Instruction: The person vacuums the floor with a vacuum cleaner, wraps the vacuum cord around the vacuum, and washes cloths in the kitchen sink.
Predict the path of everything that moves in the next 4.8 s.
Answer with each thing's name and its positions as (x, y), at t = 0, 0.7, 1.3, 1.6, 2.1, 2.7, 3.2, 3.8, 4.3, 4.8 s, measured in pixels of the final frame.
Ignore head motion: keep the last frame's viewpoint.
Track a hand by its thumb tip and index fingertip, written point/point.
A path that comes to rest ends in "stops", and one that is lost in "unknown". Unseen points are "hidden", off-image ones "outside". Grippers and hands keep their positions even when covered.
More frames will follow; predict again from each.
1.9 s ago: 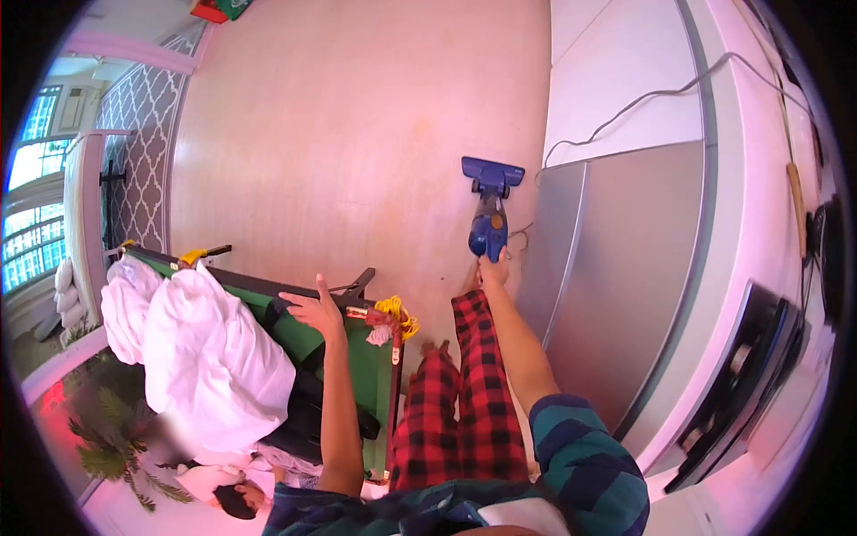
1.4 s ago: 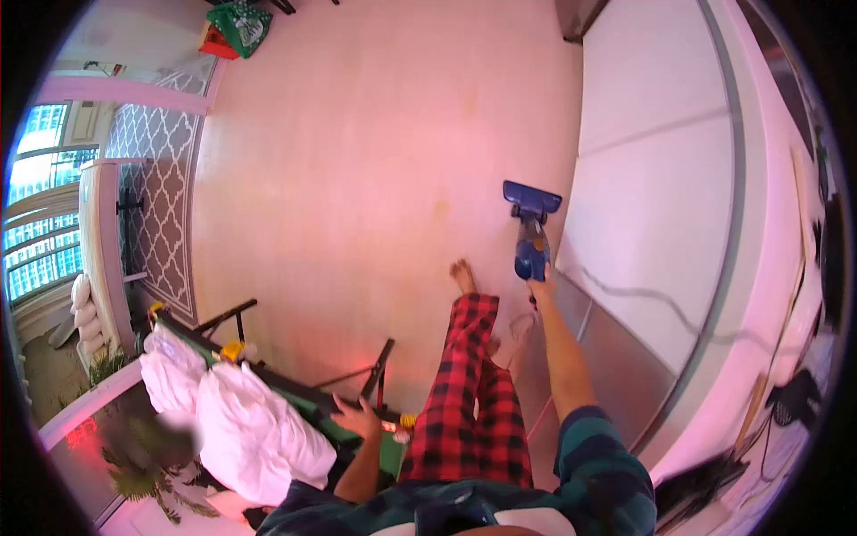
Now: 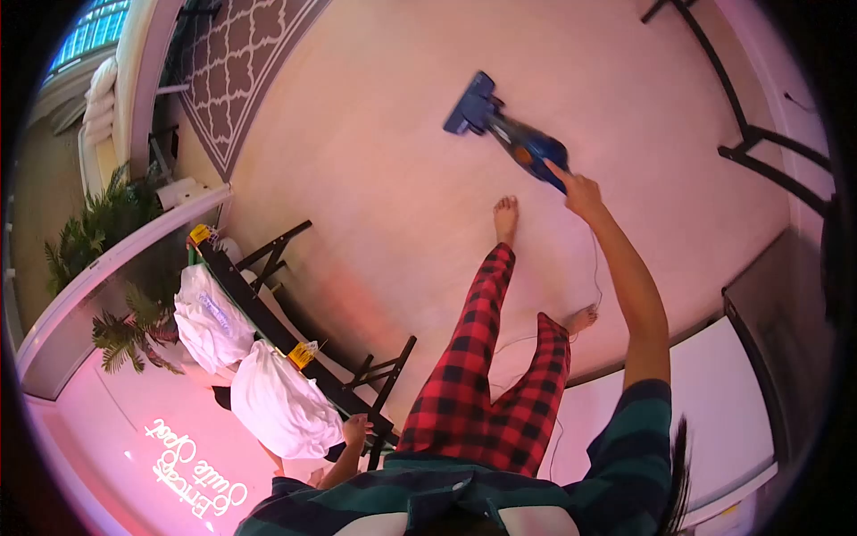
blue vacuum cleaner: (522, 142) (438, 177) (439, 193) (320, 158) (249, 126) (225, 178) (214, 193) (215, 215) (229, 239) (241, 257)
left hand: (363, 415)/(368, 416) (399, 434)/(403, 433) (347, 347)/(351, 341) (254, 310)/(260, 305) (230, 248)/(233, 241) (198, 227)/(198, 223) (179, 240)/(182, 258) (184, 245)/(190, 264) (253, 201)/(254, 211) (264, 240)/(264, 246)
right hand: (573, 193)/(547, 159) (476, 203)/(465, 178) (475, 241)/(472, 209) (341, 195)/(341, 168) (266, 134)/(258, 119) (235, 172)/(230, 169) (221, 184)/(216, 183) (215, 198)/(213, 200) (226, 222)/(226, 229) (239, 248)/(239, 251)

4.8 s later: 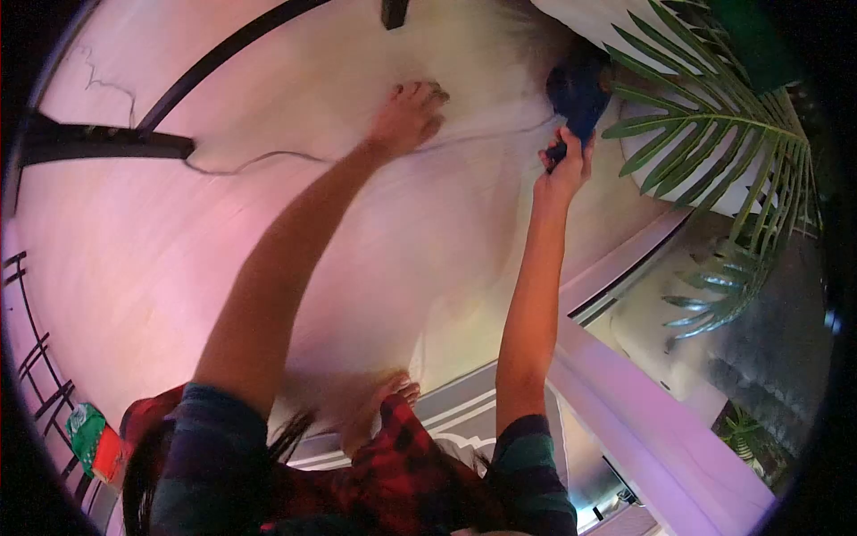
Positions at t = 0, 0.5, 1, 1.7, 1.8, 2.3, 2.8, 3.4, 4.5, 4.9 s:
blue vacuum cleaner: (578, 94) (602, 73) (589, 60) (561, 38) (562, 39) (558, 30) (560, 38) (559, 141) (479, 85) outside
left hand: (439, 119)/(447, 95) (441, 57)/(450, 39) (441, 57)/(452, 40) (442, 59)/(454, 40) (443, 60)/(454, 41) (445, 59)/(456, 40) (440, 60)/(455, 42) (339, 2)/outside (238, 59)/(212, 69) (231, 61)/(209, 72)
right hand: (568, 132)/(589, 124) (578, 76)/(607, 89) (580, 90)/(608, 83) (570, 70)/(577, 55) (566, 57)/(575, 45) (568, 42)/(575, 31) (563, 64)/(579, 48) (522, 237)/(561, 207) (483, 207)/(508, 154) outside

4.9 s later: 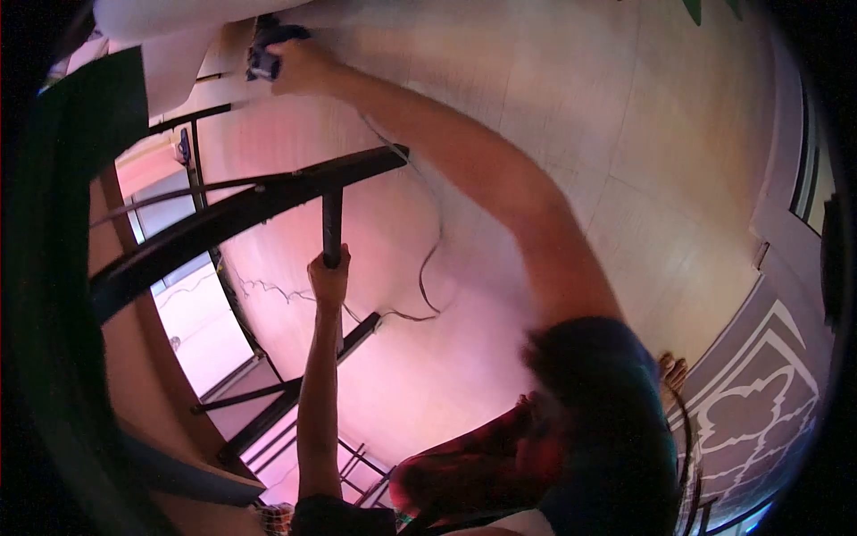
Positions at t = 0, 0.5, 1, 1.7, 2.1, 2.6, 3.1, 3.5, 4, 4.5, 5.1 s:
blue vacuum cleaner: (272, 47) (287, 57) (589, 157) (744, 308) (699, 397) (711, 403) (688, 449) (695, 450) (671, 433) (589, 376) (599, 356)
left hand: (344, 247)/(340, 266) (343, 249)/(341, 266) (343, 249)/(337, 255) (333, 190)/(313, 188) (414, 327)/(378, 318) (423, 402)/(408, 391) (510, 426)/(523, 419) (506, 393)/(507, 381) (514, 404)/(509, 392) (541, 438)/(530, 430) (527, 360)/(523, 349)
right hand: (273, 93)/(269, 53) (299, 95)/(307, 57) (695, 283)/(712, 224) (715, 437)/(740, 398) (648, 472)/(647, 466) (657, 430)/(662, 429) (656, 484)/(661, 484) (717, 494)/(726, 482) (689, 445)/(694, 429) (695, 390)/(699, 358) (671, 368)/(678, 348)

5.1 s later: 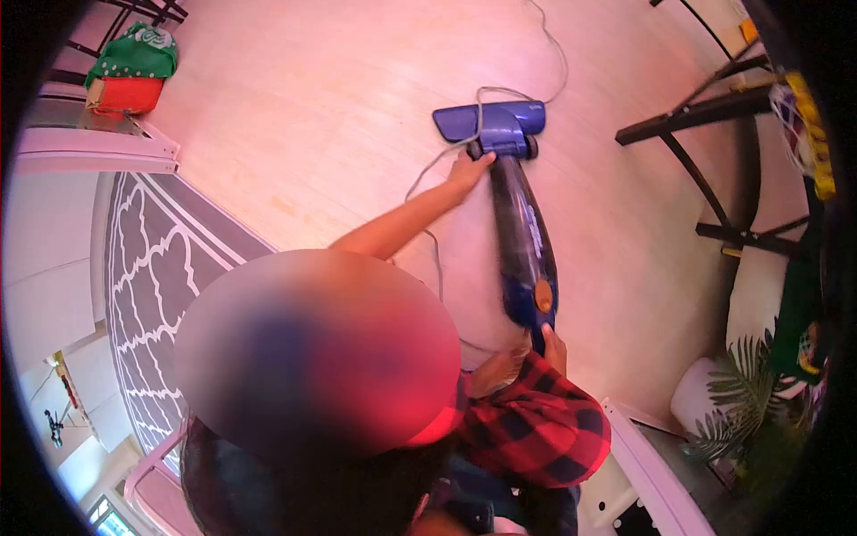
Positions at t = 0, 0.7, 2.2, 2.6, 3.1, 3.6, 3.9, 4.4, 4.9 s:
blue vacuum cleaner: (525, 248) (671, 363) hidden hidden hidden hidden hidden hidden hidden
left hand: (499, 161)/(480, 154) (639, 171)/(609, 189) unknown
right hand: (547, 332)/(538, 333) (654, 523)/(635, 526) unknown

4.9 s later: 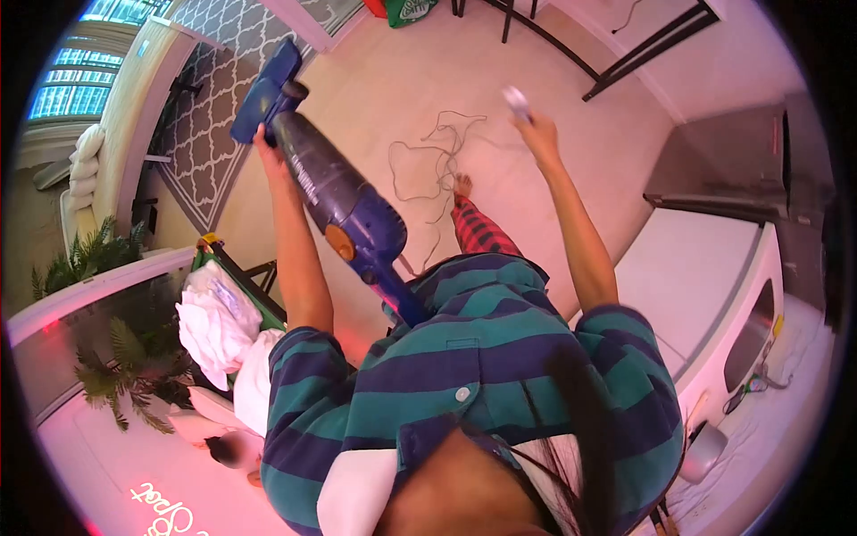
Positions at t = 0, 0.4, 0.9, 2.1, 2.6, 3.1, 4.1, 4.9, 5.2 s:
blue vacuum cleaner: (335, 194) (293, 129) (269, 74) (323, 90) (332, 84) (335, 89) (346, 84) (400, 46) (434, 56)
grey power cord with plug: (442, 154) (419, 108) (381, 30) (407, 87) (431, 56) (401, 96) (397, 41) (405, 17) (449, 14)
left hand: (258, 126)/(280, 117) (227, 82)/(246, 76) (242, 27)/(256, 27) (296, 62)/(308, 60) (308, 57)/(321, 54) (311, 60)/(323, 57) (319, 52)/(328, 51) (401, 4)/(405, 5) (435, 8)/(438, 11)
right hand: (514, 116)/(516, 119) (499, 125)/(500, 129) (433, 55)/(434, 57) (421, 71)/(431, 67) (421, 54)/(423, 51) (405, 101)/(417, 104) (409, 40)/(413, 40) (405, 10)/(410, 14) (457, 13)/(457, 15)

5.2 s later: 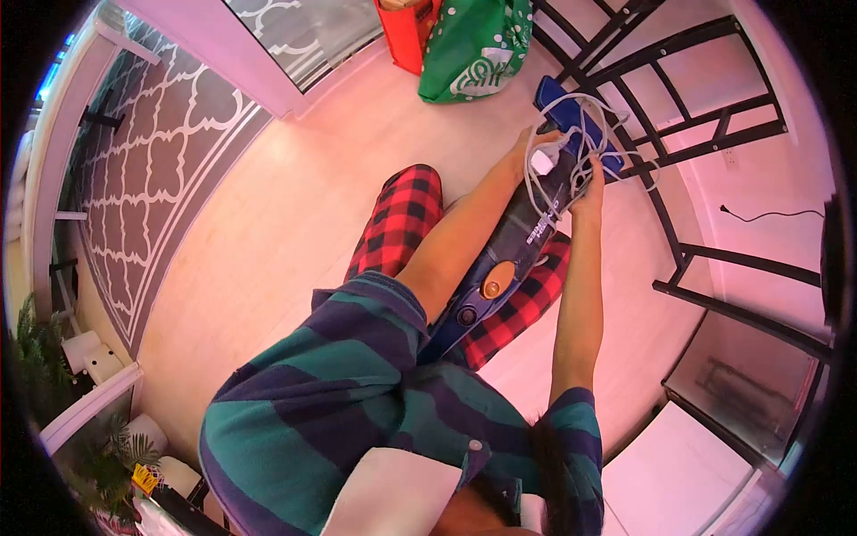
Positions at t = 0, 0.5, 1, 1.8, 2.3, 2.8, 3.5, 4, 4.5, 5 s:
blue vacuum cleaner: (520, 241) (513, 240) (508, 242) (509, 247) (505, 247) stops
grey power cord with plug: (578, 154) (601, 194) (585, 189) (579, 183) (576, 177) (574, 180) (570, 177) (569, 180) (564, 177) (571, 170)
green polka-dot shopping bag: (475, 51) (475, 51) (484, 41) (422, 118) (398, 130) (392, 111) (398, 133) stops
clear plastic bottle with white top: hidden hidden hidden hidden hidden hidden (361, 115) (363, 100) (248, 123) hidden
left hand: (565, 134)/(563, 139) (550, 129)/(544, 123) (477, 60)/(474, 52) (396, 105)/(395, 99) (285, 177)/(269, 158) (458, 74)/(447, 47) (377, 131)/(354, 119) (363, 92)/(346, 81) (220, 131)/(217, 133) (295, 134)/(249, 135)
right hand: (590, 153)/(582, 153) (598, 178)/(590, 169) (597, 180)/(587, 172) (591, 177)/(581, 169) (586, 174)/(574, 165) (590, 180)/(576, 172) (586, 180)/(574, 173) (588, 185)/(576, 177) (584, 181)/(570, 174) (586, 173)/(572, 166)

